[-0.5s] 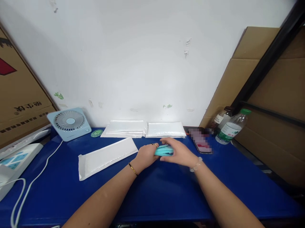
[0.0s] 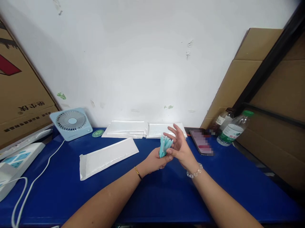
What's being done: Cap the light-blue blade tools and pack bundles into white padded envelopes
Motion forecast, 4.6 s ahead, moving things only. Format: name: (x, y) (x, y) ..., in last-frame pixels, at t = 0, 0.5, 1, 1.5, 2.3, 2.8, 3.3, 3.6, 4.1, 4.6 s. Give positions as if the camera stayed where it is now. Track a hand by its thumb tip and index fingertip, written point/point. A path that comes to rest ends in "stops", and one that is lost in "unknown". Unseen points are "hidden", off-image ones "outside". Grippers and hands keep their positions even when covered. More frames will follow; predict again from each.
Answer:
bundle of light-blue blade tools: (164, 146) (177, 143) (179, 143) (175, 141) (190, 138) (176, 141) (163, 131) hidden hidden hidden
white padded envelope: (109, 158) (107, 159) (140, 132) (149, 136) (150, 148) (152, 150) (150, 148) (147, 153) (161, 144) (174, 182)
left hand: (173, 158)/(168, 161) (138, 146)/(133, 137) (129, 125)/(129, 124) (135, 129)/(130, 126) (150, 155)/(153, 140) (158, 156)/(159, 141) (161, 149)/(155, 131) (155, 152)/(158, 137) (145, 154)/(154, 128) outside/(176, 190)
right hand: (166, 150)/(173, 126) (169, 139)/(168, 141) (170, 140)/(169, 137) (166, 143)/(172, 147) (182, 132)/(183, 135) (173, 135)/(168, 134) (158, 119)/(157, 110) (159, 125)/(148, 122) (175, 148)/(171, 148) (189, 209)/(179, 204)

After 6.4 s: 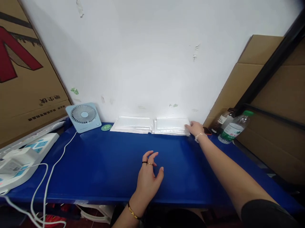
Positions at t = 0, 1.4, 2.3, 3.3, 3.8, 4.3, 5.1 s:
white padded envelope: (133, 124) (154, 142) (137, 110) (115, 147) stops
light-blue blade tool: hidden hidden hidden (164, 153) (162, 141) (159, 140) hidden
left hand: (160, 168)/(159, 154) (151, 130)/(146, 125) (140, 109)/(130, 96) (154, 150)/(153, 151) (155, 140)/(154, 142) (155, 140)/(154, 140) (157, 141)/(156, 141)
right hand: (186, 124)/(189, 122) (172, 167)/(169, 142) (167, 157)/(163, 148) (174, 154)/(173, 153) (171, 141)/(170, 143) (166, 145)/(164, 144) (168, 143)/(169, 144)

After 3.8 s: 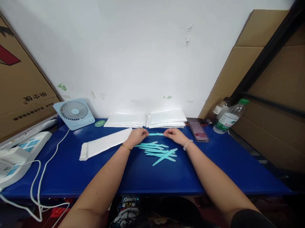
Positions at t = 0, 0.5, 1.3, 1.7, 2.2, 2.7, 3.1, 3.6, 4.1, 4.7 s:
light-blue blade tool: (164, 157) (164, 157) (164, 157) (164, 157) (164, 157) (164, 157) (162, 153) (158, 139) (156, 138) hidden
light-blue blade tool: hidden hidden hidden hidden hidden hidden hidden hidden (157, 147) (156, 138)
left hand: (148, 134)/(148, 136) (148, 134)/(148, 134) (151, 135)/(150, 135) (154, 143)/(153, 140) (151, 138)/(150, 139) (151, 137)/(154, 133) (155, 145)/(157, 141) (153, 139)/(153, 140) (152, 148)/(151, 147) (152, 137)/(151, 138)
right hand: (164, 135)/(164, 136) (159, 139)/(158, 138) (162, 136)/(163, 137) (165, 138)/(166, 139) (167, 139)/(168, 140) (170, 140)/(170, 141) (173, 151)/(173, 148) (166, 141)/(168, 140) (163, 147)/(164, 146) (170, 136)/(172, 138)

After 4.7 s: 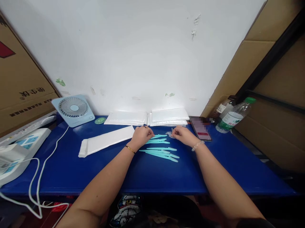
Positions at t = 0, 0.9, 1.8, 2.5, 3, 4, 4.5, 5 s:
light-blue blade tool: hidden (155, 151) (161, 143) hidden hidden hidden hidden hidden
light-blue blade tool: (164, 154) (164, 154) (164, 154) (164, 152) (158, 140) hidden hidden hidden
light-blue blade tool: (162, 156) (162, 156) (162, 156) (162, 156) (162, 156) (155, 133) (157, 134) (160, 134)
clear plastic blade cap: hidden hidden hidden hidden hidden (173, 133) (167, 133) (167, 134)
left hand: (154, 135)/(152, 137) (153, 137)/(152, 139) (157, 142)/(155, 143) (161, 153)/(157, 151) (153, 140)/(150, 138) (152, 137)/(150, 139) (153, 137)/(152, 139) (156, 136)/(155, 137)
right hand: (171, 135)/(174, 137) (171, 139)/(174, 140) (168, 143)/(170, 146) (172, 155)/(174, 153) (174, 139)/(175, 139) (175, 135)/(176, 136) (171, 134)/(169, 134) (170, 136)/(168, 136)

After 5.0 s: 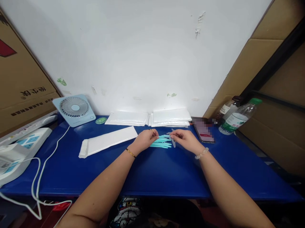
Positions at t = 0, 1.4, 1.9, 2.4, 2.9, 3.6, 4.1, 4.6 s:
light-blue blade tool: hidden hidden hidden (156, 140) (159, 136) (160, 136) (160, 134) hidden
right hand: (172, 137)/(170, 138) (168, 136)/(167, 135) (179, 140)/(179, 140) (176, 136)/(175, 137) (174, 136)/(175, 136) (172, 136)/(172, 137) (177, 139)/(174, 140) (176, 138)/(175, 138)

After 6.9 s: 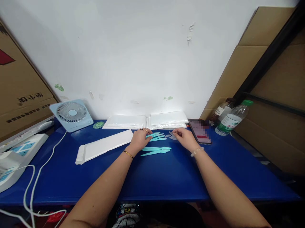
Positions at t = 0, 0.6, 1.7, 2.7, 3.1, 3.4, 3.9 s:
light-blue blade tool: hidden (158, 148) (159, 137) hidden hidden hidden hidden
clear plastic blade cap: hidden hidden hidden (171, 130) (169, 132) (165, 136) hidden
left hand: (152, 137)/(152, 135) (156, 147)/(155, 147) (154, 139)/(153, 140) (154, 139)/(153, 140) (153, 138)/(151, 139) (155, 140)/(153, 140) (155, 147)/(154, 142)
right hand: (174, 134)/(173, 133) (173, 139)/(173, 139) (170, 133)/(171, 136) (175, 132)/(173, 132) (172, 131)/(169, 134) (167, 135)/(164, 137) (170, 137)/(167, 135)

